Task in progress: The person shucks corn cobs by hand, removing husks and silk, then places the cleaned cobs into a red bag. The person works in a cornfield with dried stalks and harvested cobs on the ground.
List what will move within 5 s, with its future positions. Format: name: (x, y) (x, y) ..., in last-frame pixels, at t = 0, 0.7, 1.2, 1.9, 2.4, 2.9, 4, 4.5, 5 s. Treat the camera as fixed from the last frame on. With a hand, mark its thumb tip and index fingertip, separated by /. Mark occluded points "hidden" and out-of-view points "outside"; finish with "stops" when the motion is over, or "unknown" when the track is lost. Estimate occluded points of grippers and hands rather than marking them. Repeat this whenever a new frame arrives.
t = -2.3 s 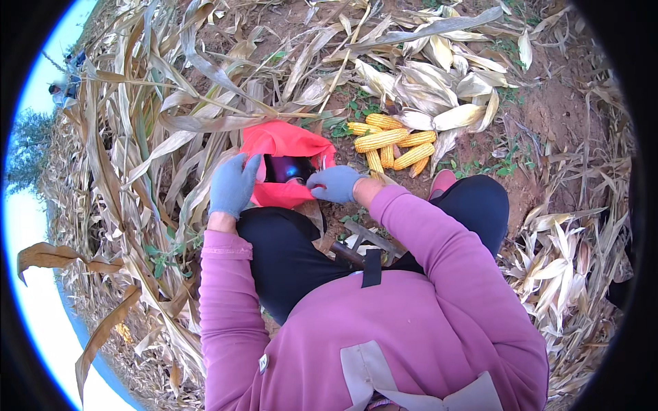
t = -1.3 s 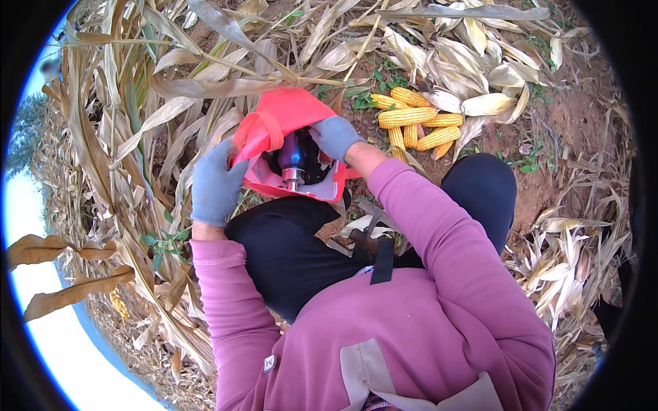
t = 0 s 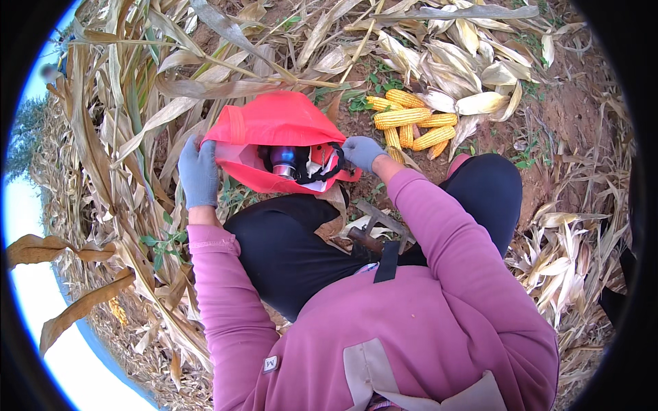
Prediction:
red fabric bag: (278, 139) (280, 134) (284, 138) (285, 136) (287, 138) (288, 139) (271, 143) (269, 141) (263, 143)
black strap: (321, 166) (321, 166) (321, 166) (312, 167) (315, 157) (317, 150) (283, 154) stops
left hand: (207, 139)/(208, 138) (332, 168)/(337, 154) (303, 155)/(311, 141) (322, 146)/(328, 145) (309, 153)/(310, 145) (311, 155)/(303, 144) (255, 144)/(254, 133) (255, 140)/(252, 122) (252, 140)/(250, 119)
right hand: (341, 153)/(345, 154) (307, 174)/(307, 157) (338, 159)/(340, 154) (318, 162)/(320, 167) (318, 141)/(323, 154) (307, 131)/(313, 144) (306, 119)/(305, 121) (302, 117)/(300, 121) (305, 121)/(299, 120)

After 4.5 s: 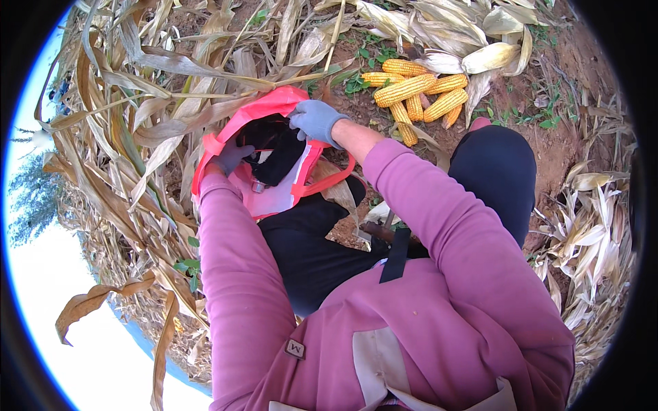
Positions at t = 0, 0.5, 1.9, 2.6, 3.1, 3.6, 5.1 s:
red fabric bag: (267, 149) (260, 152) (262, 151) (259, 155) (263, 146) (271, 142) (247, 158)
black strap: (280, 159) (281, 158) (287, 154) (279, 152) (299, 155) (282, 167) (262, 176)
left hand: (255, 150)/(248, 131) (253, 149)/(247, 127) (251, 151)/(244, 141) (253, 153)/(252, 139) (293, 184)/(290, 180) (271, 166)/(273, 161) (251, 150)/(236, 140)
right hand: (291, 120)/(292, 122) (295, 123)/(291, 121) (302, 120)/(304, 124) (305, 121)/(305, 111) (273, 120)/(272, 106) (278, 156)/(275, 153) (280, 181)/(274, 161)

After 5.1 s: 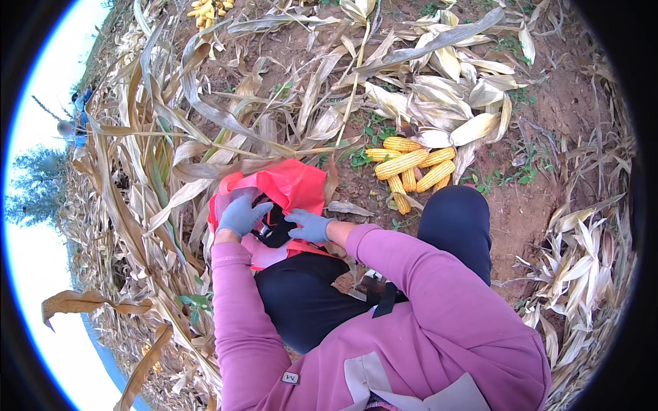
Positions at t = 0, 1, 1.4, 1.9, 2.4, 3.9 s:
red fabric bag: (271, 209) (281, 231) (290, 239) stops
left hand: (271, 205)/(257, 195) (280, 258)/(276, 263) (258, 274)/(261, 273) outside outside (324, 127)/(370, 116)
right hand: (290, 236)/(286, 218) (346, 204)/(345, 198) (383, 200)/(379, 189) (437, 160)/(432, 147) (434, 171)/(428, 160) (430, 147)/(425, 143)

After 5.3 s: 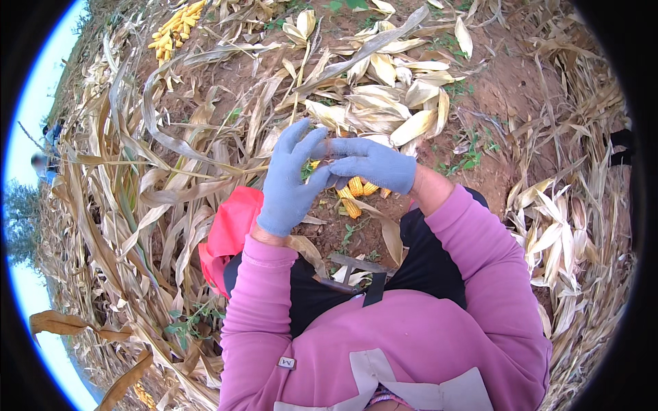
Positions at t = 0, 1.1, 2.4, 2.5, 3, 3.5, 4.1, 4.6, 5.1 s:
left hand: (328, 166)/(321, 129) (266, 146)/(262, 141) (222, 137)/(239, 149) (233, 146)/(235, 157) (249, 148)/(232, 143) (224, 128)/(245, 134) (275, 128)/(305, 146) (271, 129)/(296, 147) (240, 126)/(253, 133)
right hand: (332, 165)/(313, 153) (363, 101)/(338, 119) (354, 119)/(344, 124) (349, 121)/(342, 127) (349, 132)/(343, 133) (340, 149)/(338, 139) (304, 166)/(304, 129) (318, 152)/(319, 148) (354, 250)/(359, 246)

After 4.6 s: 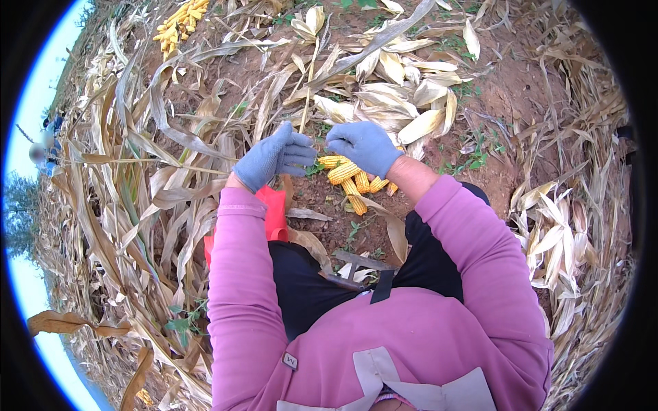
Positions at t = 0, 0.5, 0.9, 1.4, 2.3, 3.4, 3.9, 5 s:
ear of corn with pale husk: (422, 126) (422, 126) (422, 126) (422, 126) (412, 121) (350, 87) (348, 78) (312, 108)
left hand: (286, 120)/(309, 140) (252, 117)/(264, 125) (264, 126)/(272, 130) (282, 138)/(283, 138) (302, 139)/(299, 135) (348, 143)/(349, 130) (345, 121)/(341, 112) (300, 88)/(309, 86)
right hand: (332, 145)/(332, 142) (361, 247)/(365, 243) (347, 287)/(358, 294) (438, 142)/(443, 135) (415, 116)/(424, 125) (347, 99)/(346, 81) (347, 72)/(354, 61) (317, 98)/(313, 97)

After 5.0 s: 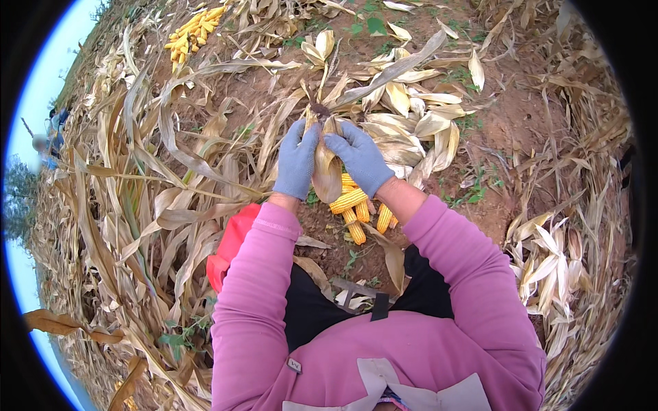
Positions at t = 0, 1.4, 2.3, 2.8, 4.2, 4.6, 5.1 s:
ear of corn with pale husk: (325, 154) (323, 147) (335, 153) (326, 152) (368, 117) (348, 136) (313, 130)
left hand: (311, 125)/(319, 122) (268, 121)/(287, 118) (318, 133)/(327, 129) (312, 130)/(320, 134) (288, 127)/(287, 127) (363, 143)/(350, 127) (312, 119)/(309, 115)
right hand: (327, 136)/(323, 134) (315, 148)/(317, 130) (327, 159)/(331, 133) (321, 145)/(331, 121) (406, 88)/(393, 89) (386, 95)/(370, 99) (360, 105)/(362, 122)

